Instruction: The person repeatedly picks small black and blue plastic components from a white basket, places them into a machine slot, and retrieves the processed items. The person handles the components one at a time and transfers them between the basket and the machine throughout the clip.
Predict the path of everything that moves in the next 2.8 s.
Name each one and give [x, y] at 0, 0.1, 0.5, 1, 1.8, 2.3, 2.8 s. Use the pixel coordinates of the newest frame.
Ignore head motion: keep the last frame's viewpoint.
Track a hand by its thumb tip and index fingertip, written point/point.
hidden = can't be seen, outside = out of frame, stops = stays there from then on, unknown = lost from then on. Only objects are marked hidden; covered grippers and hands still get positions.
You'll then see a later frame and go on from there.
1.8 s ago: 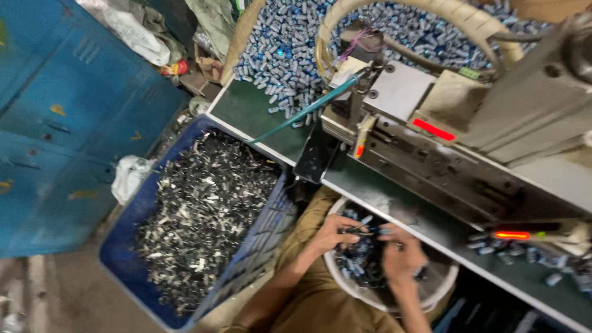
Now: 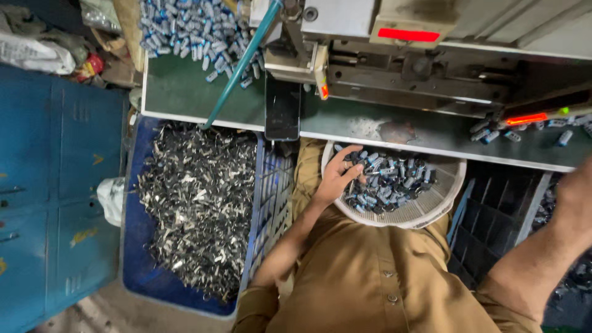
small blue and black plastic component: hidden hidden [375, 165] [377, 167] [429, 59] hidden hidden
left hand: [361, 169]/[361, 149] [360, 169]/[361, 150] [365, 175]/[367, 163] [367, 177]/[367, 169] [371, 169]/[371, 163] stops

